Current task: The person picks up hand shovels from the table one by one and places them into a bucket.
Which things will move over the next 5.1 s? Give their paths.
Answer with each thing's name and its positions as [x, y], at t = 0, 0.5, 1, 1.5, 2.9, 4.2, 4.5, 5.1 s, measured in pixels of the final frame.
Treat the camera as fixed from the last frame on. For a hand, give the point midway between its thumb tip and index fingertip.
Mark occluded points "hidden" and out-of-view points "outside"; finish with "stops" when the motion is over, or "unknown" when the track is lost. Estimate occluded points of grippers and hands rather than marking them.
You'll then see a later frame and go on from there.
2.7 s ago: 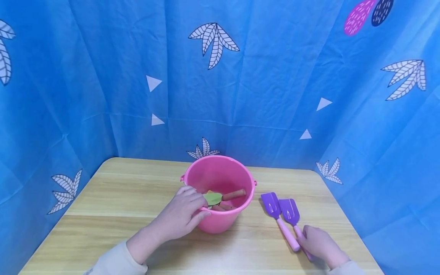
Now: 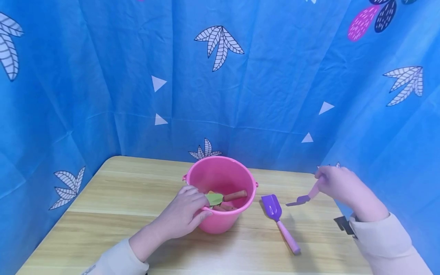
purple hand shovel with pink handle: [309, 197] [308, 179] [297, 164] [281, 158] [232, 185] [220, 200] stops
right hand: [315, 180] [315, 165] [305, 149] [288, 143] [234, 173] [225, 180] [226, 181] [241, 179]

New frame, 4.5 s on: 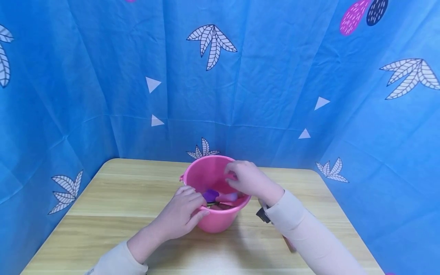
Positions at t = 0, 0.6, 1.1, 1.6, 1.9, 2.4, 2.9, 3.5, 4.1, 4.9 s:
purple hand shovel with pink handle: [284, 238] [284, 238] [284, 238] [284, 238] [284, 238] [284, 238] [276, 214] [277, 215] [276, 211] [273, 200]
right hand: [223, 179] [237, 177] [261, 185] [274, 198] [276, 206] [278, 220] [279, 227] [281, 229] [286, 224] [286, 202]

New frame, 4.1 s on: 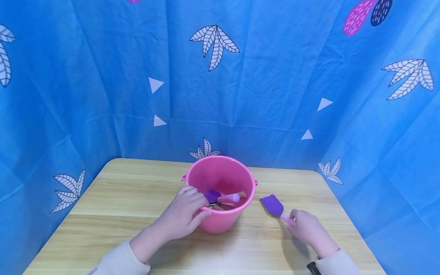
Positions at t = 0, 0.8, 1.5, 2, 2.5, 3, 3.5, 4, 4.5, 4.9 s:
purple hand shovel with pink handle: [283, 216] [284, 205] [282, 203] [286, 194] [289, 181] [286, 168] [274, 161] [253, 163] [241, 173] [232, 181]
right hand: [287, 224] [288, 203] [287, 189] [292, 179] [294, 167] [292, 151] [278, 143] [257, 147] [244, 157] [233, 168]

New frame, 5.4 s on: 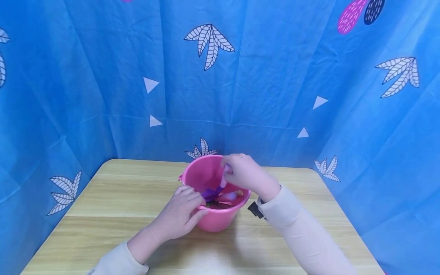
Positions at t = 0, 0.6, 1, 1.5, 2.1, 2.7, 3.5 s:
purple hand shovel with pink handle: [222, 187] [219, 190] [214, 191] stops
right hand: [222, 174] [219, 181] [216, 183] [220, 179] [225, 178] [230, 185] [233, 201]

